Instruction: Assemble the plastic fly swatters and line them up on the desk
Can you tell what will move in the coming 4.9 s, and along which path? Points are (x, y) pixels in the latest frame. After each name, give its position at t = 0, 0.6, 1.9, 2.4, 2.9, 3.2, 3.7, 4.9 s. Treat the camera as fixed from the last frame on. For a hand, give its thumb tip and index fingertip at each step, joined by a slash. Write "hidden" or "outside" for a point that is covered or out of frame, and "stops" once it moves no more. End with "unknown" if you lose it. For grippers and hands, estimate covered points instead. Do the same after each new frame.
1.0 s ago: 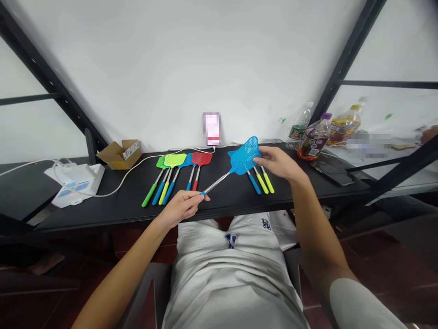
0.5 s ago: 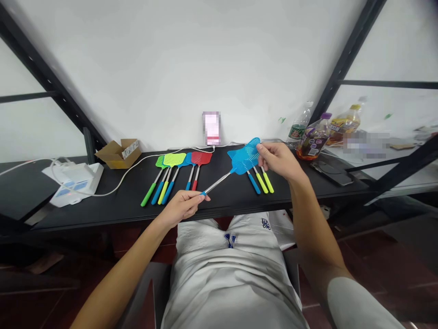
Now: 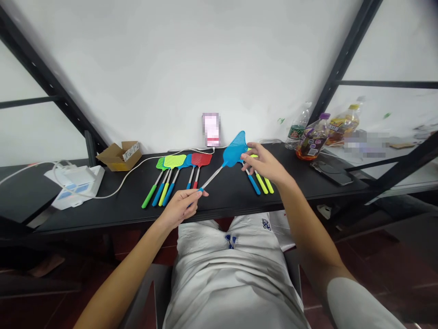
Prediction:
blue fly swatter: (228, 161) (230, 161) (251, 151) (224, 157) (248, 140) (253, 152) (250, 161) (250, 161)
white earbud case: hidden (265, 161) (265, 161) (265, 161) (267, 160) (267, 160) (268, 159) (290, 153)
left hand: (203, 192)/(208, 197) (208, 197)/(209, 210) (206, 197)/(207, 212) (204, 195)/(206, 207) (207, 199)/(208, 206) (207, 200)/(208, 207) (208, 200)/(208, 208) (194, 195)/(195, 191)
right hand: (242, 153)/(245, 148) (214, 167)/(217, 182) (233, 153)/(234, 169) (205, 179)/(208, 182) (242, 160)/(251, 168) (256, 164)/(262, 171) (269, 161)/(268, 157) (264, 164)/(269, 165)

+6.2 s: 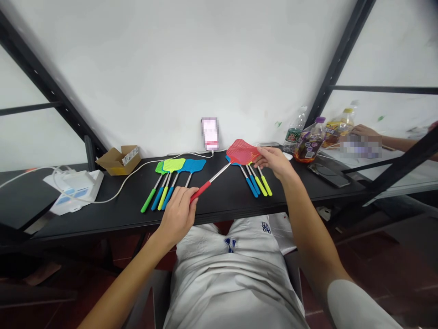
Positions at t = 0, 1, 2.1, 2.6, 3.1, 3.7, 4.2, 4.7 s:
red fly swatter head: (242, 153) (219, 177) (239, 200) (233, 189) (245, 149) (221, 178) stops
metal rod of red swatter: (220, 173) (200, 201) (203, 215) (202, 211) (202, 204) (195, 204) (174, 193) (166, 188)
red handle grip: (201, 191) hidden (153, 241) (152, 244) (166, 244) (181, 244) (206, 207) (221, 188)
left hand: (196, 200)/(201, 193) (202, 202)/(198, 214) (212, 213)/(201, 226) (211, 210)/(197, 222) (209, 204)/(193, 221) (203, 199)/(203, 209) (184, 190)/(190, 193) (166, 183)/(178, 187)
right hand: (255, 148)/(255, 157) (231, 188)/(222, 179) (248, 205)/(234, 185) (242, 191)/(241, 193) (253, 158)/(246, 160) (221, 190)/(218, 188) (202, 219)/(214, 221) (224, 196)/(235, 200)

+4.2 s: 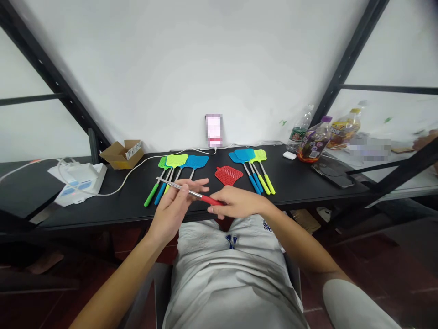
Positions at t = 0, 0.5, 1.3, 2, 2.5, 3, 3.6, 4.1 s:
red fly swatter head: (229, 175) (229, 175) (229, 175) (229, 175) (229, 175) (225, 174) (214, 201) (242, 167)
metal rod of red swatter: (179, 187) (171, 183) (203, 201) (184, 185) (180, 190) (178, 179) (199, 182) (212, 184)
red handle grip: (211, 202) (226, 184) (231, 186) (226, 184) (215, 193) (192, 214) (187, 224) hidden
left hand: (190, 185)/(195, 188) (172, 177)/(183, 181) (208, 191)/(208, 203) (185, 180)/(191, 184) (199, 190)/(204, 190) (194, 186)/(195, 200) (202, 189)/(204, 193) (209, 194)/(209, 201)
right hand: (207, 214)/(218, 216) (229, 192)/(240, 197) (233, 191)/(243, 194) (228, 190)/(237, 193) (215, 200)/(223, 204) (216, 199)/(216, 181) (223, 210)/(215, 200) (250, 165)/(250, 169)

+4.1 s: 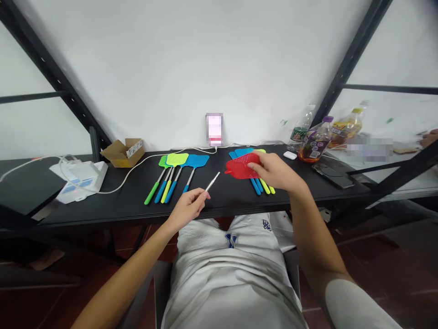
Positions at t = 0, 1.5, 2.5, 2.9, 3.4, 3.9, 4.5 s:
red fly swatter head: (242, 166) (245, 167) (249, 176) (246, 174) (245, 171) (243, 173) (240, 166)
metal rod of red swatter: (212, 183) (221, 191) (221, 194) (220, 193) (219, 192) (218, 193) (217, 190)
left hand: (209, 192)/(209, 200) (214, 201)/(215, 207) (215, 203)/(211, 212) (214, 202)/(213, 209) (213, 201)/(213, 208) (214, 201)/(213, 208) (212, 198)/(211, 206)
right hand: (250, 164)/(251, 168) (245, 162)/(242, 161) (245, 169)/(247, 173) (248, 174)/(244, 168) (250, 173)/(240, 162) (244, 175)/(240, 165) (243, 165)/(238, 154)

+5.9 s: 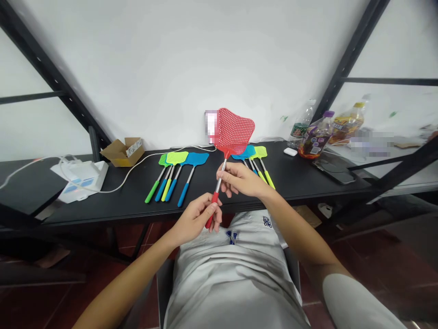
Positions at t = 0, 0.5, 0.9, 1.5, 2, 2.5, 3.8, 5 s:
red fly swatter head: (232, 133) (269, 109) (270, 144) (265, 150) stops
metal rod of red swatter: (221, 176) (256, 147) (276, 158) (274, 163) stops
red handle grip: (212, 208) (247, 173) (285, 173) (286, 178) stops
blue fly swatter head: (198, 159) (198, 159) (198, 159) (200, 160) (227, 147) (251, 157) (234, 191) (231, 170)
metal rod of blue swatter: (190, 175) (190, 175) (190, 175) (190, 178) (207, 172) (221, 190) (201, 206) (198, 193)
blue handle grip: (183, 195) (183, 195) (183, 195) (186, 190) (195, 190) (204, 207) (150, 231) hidden
left hand: (219, 204)/(220, 207) (200, 190)/(199, 188) (187, 190)/(185, 188) (185, 193)/(184, 195) (196, 193)/(197, 186) (212, 205)/(214, 202) (214, 205)/(209, 217) (202, 196)/(202, 204)
right hand: (216, 173)/(219, 180) (247, 156)/(250, 160) (275, 163)/(279, 170) (273, 171)/(279, 172) (271, 157)/(276, 161) (256, 152)/(253, 153) (248, 191)/(257, 197) (239, 169)/(243, 173)

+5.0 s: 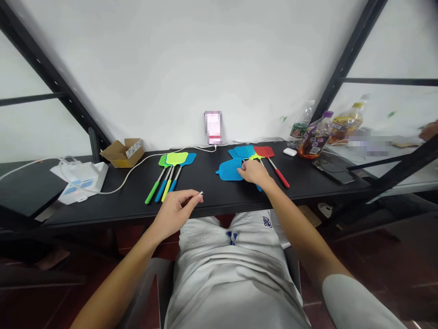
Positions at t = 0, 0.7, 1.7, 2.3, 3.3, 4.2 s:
metal rod of blue swatter: (198, 195) (182, 197) (159, 186) (186, 196) (170, 192) (156, 177)
blue handle grip: hidden (180, 236) (209, 191) (233, 169) (220, 196) (196, 203)
left hand: (202, 197)/(202, 205) (187, 186)/(192, 196) (175, 183)/(186, 186) (195, 195)/(193, 208) (190, 191)/(197, 190) (188, 192)/(198, 192)
right hand: (239, 170)/(243, 174) (211, 207)/(213, 201) (222, 199)/(226, 200) (246, 178)/(240, 179) (234, 200)/(232, 204) (200, 212)/(200, 211)

